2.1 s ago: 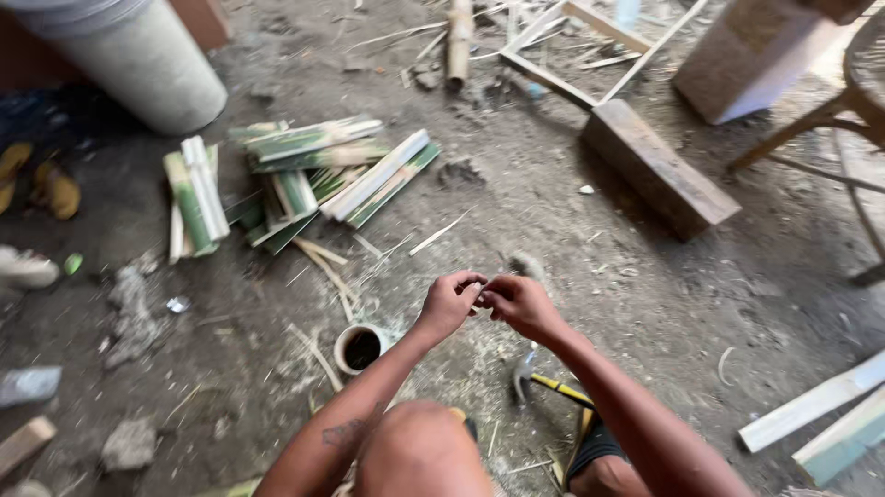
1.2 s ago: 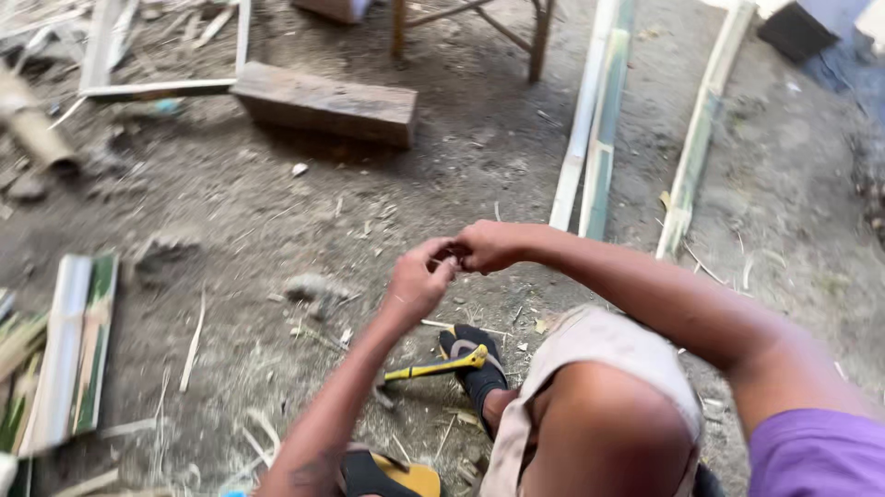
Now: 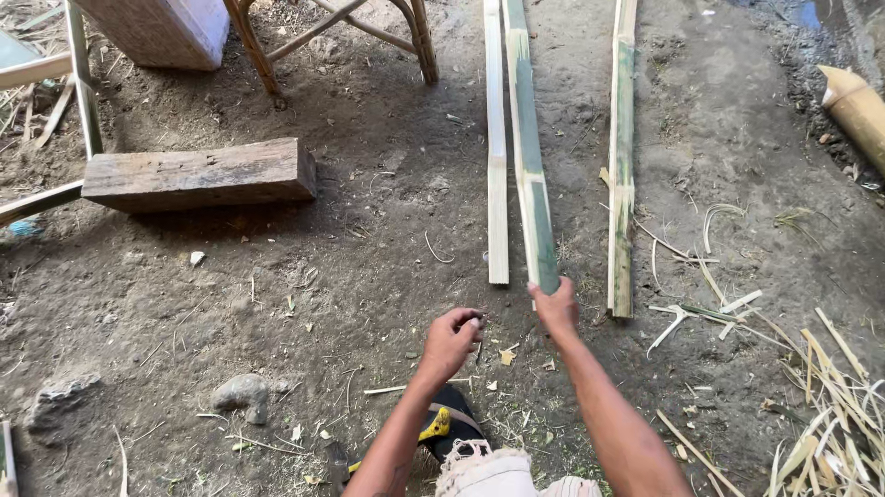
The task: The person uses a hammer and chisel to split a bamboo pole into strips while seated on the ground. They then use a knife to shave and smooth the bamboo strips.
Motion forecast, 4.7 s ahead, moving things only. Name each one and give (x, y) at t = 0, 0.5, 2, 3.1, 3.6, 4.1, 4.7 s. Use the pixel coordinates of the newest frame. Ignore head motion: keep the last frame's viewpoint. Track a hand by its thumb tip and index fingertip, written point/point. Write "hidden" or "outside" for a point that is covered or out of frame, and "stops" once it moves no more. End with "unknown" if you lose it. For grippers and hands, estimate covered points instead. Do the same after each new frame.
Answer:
narrow bamboo slat with pale inner face: (496, 141) (496, 141) (459, 183) (490, 204) (486, 185) (456, 191) (458, 188)
narrow green bamboo slat: (527, 145) (519, 105) (486, 188) (523, 200) (507, 194) stops
left hand: (476, 321)/(481, 316) (465, 332)/(473, 325) (466, 322)/(471, 323) (515, 351)/(499, 344) (501, 346)/(490, 337) (460, 352)/(442, 344) (464, 337)/(434, 314)
right hand: (526, 281)/(557, 275) (512, 224)/(536, 222) (469, 357)/(470, 334) (527, 349)/(546, 319) (521, 306)/(531, 295) (583, 286)/(596, 270) (578, 299)/(590, 285)

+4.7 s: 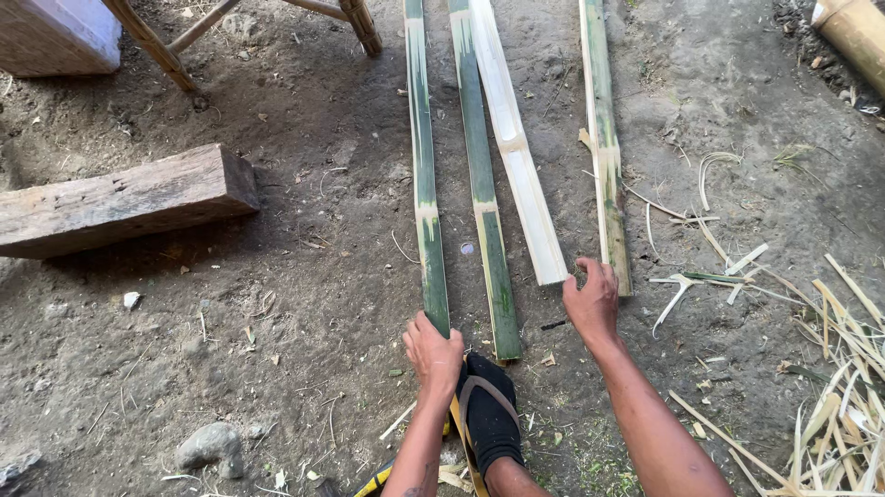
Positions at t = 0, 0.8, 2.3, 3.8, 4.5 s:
narrow bamboo slat with pale inner face: (423, 173) (424, 172) (412, 70) stops
narrow green bamboo slat: (481, 173) (481, 174) (500, 128) (509, 33) (509, 33)
wide bamboo slat: (512, 141) (512, 141) (518, 159) (266, 400) (266, 400)
left hand: (453, 333)/(418, 314) (454, 323)/(413, 298) (484, 272)/(479, 270) outside outside
right hand: (570, 276)/(582, 259) (493, 300)/(507, 279) (505, 239)/(534, 220) outside outside

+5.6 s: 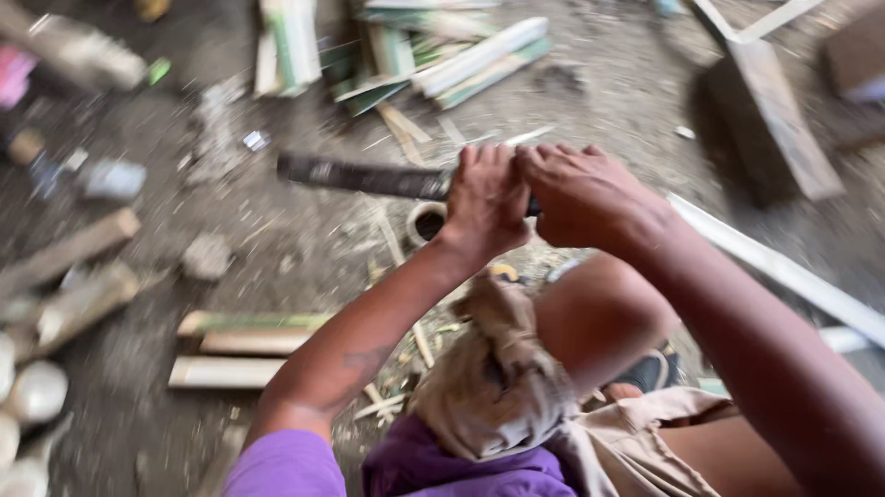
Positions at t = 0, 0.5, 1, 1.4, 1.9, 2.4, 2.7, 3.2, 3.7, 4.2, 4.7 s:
wide bamboo slat: (781, 272) outside outside outside hidden hidden hidden hidden hidden hidden hidden
machete with dark handle: (408, 182) (863, 259) outside outside hidden hidden hidden hidden hidden hidden hidden
left hand: (518, 221)/(510, 170) (750, 215)/(766, 207) (696, 246)/(705, 229) outside unknown
right hand: (547, 220)/(532, 166) (826, 309)/(819, 339) outside/(870, 332) outside unknown

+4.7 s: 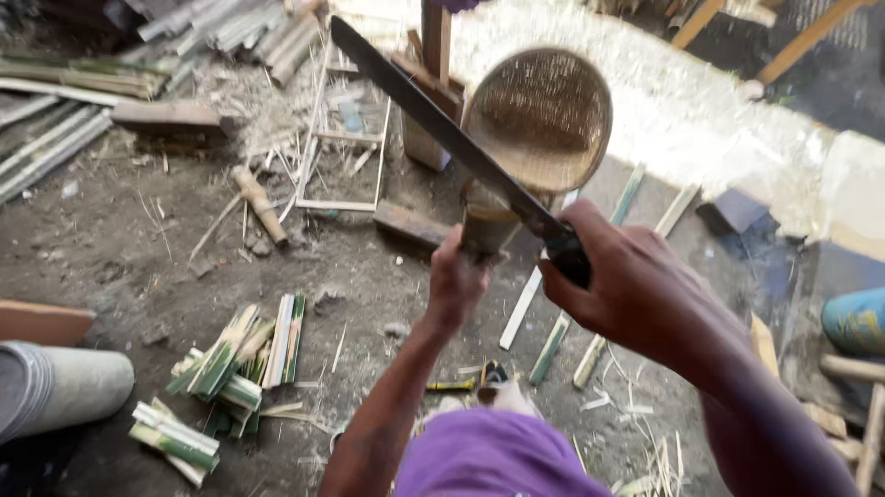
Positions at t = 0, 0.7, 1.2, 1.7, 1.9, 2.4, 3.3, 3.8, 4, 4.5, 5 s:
wide bamboo slat: (485, 232) (450, 183) (435, 178) (427, 222) (438, 253) (423, 244) (420, 288) (437, 292) (433, 289) (424, 298) (400, 272)
machete with dark handle: (454, 142) (478, 164) (413, 183) (407, 218) (415, 238) (434, 299) (447, 302) (454, 300) (463, 345) (473, 342) (486, 322)
left hand: (505, 256)/(484, 235) (368, 76)/(372, 113) (397, 138)/(387, 158) (401, 194)/(398, 209) (404, 210)/(400, 218) (420, 268)/(415, 272) (411, 254)/(392, 250) (435, 246)/(420, 239) (429, 245)/(418, 241) (421, 264)/(403, 254) (431, 303)/(423, 298)
right hand: (540, 273)/(561, 248) (509, 206)/(525, 198) (474, 227)/(484, 223) (464, 251)/(468, 245) (472, 262)/(471, 254) (468, 311)/(467, 305) (466, 321)/(468, 310) (458, 333)/(458, 319) (470, 360)/(471, 349) (485, 369)/(487, 359) (483, 355)/(495, 345)

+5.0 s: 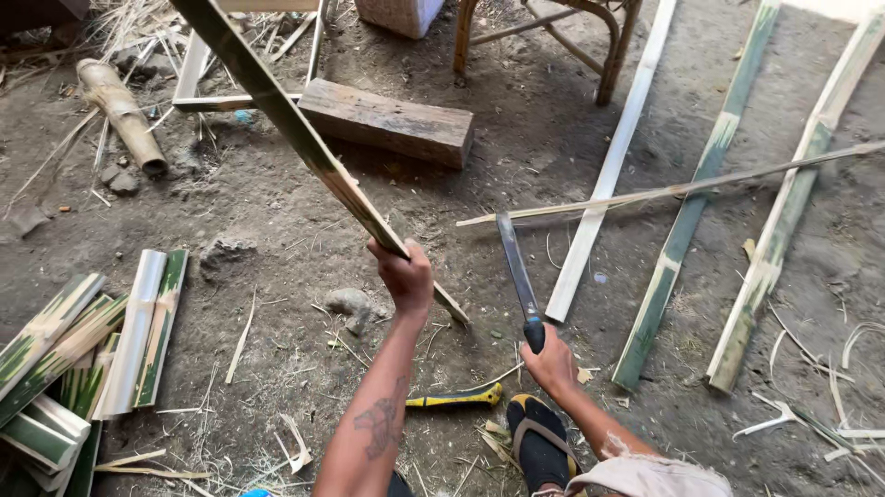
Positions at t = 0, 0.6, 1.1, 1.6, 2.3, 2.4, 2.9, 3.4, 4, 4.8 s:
wide bamboo slat: (339, 179) (316, 218) (350, 202) (394, 208) (468, 259) (471, 262) (606, 228) (619, 232) (610, 211) (585, 221)
machete with dark handle: (520, 279) (523, 275) (451, 213) (464, 222) (492, 229) (508, 237) (562, 252) (573, 275) (570, 272) (481, 303)
left hand: (409, 243)/(393, 233) (323, 307)/(311, 298) (330, 357)/(320, 348) (346, 398)/(338, 382) (387, 391)/(377, 375) (392, 391)/(378, 374) (489, 340)/(488, 334) (455, 377)/(438, 354) (438, 338)/(429, 328) (425, 329)/(410, 337)
right hand: (520, 339)/(539, 319) (532, 333)/(550, 316) (486, 287)/(500, 260) (488, 294)/(503, 268) (509, 303)/(526, 279) (523, 312)/(542, 289) (554, 322)/(578, 306) (567, 335)/(594, 315) (583, 312)/(606, 312) (538, 345)/(561, 343)

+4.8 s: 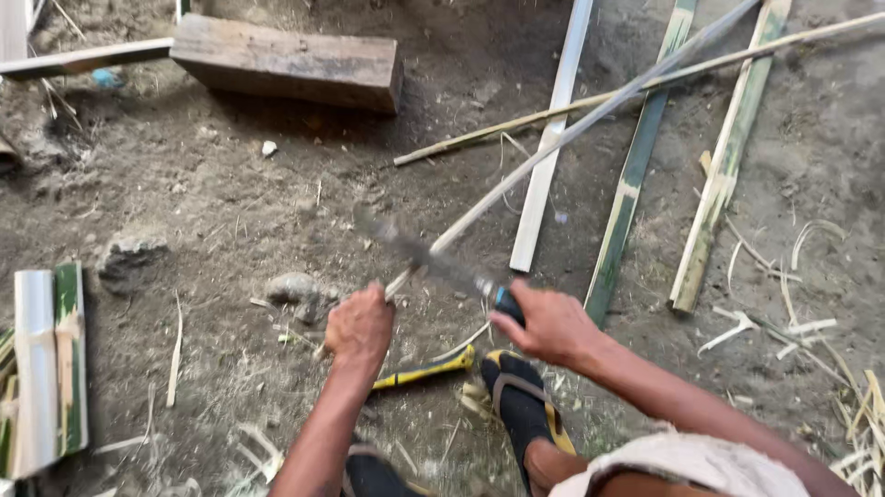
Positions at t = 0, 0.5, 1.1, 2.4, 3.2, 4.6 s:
wide bamboo slat: (539, 156) (541, 152) (541, 154) (515, 187) (422, 248) (448, 229)
machete with dark handle: (440, 265) (479, 213) (520, 208) (540, 188) (470, 226) (420, 281)
left hand: (385, 300)/(371, 310) (386, 301)/(369, 305) (379, 316)/(360, 314) (448, 275)/(427, 247) (364, 327)/(347, 325) (382, 282)/(379, 301)
right hand: (506, 301)/(529, 293) (523, 269)/(551, 263) (541, 251)/(565, 241) (544, 233)/(571, 239) (510, 274)/(526, 262) (482, 304)/(505, 290)

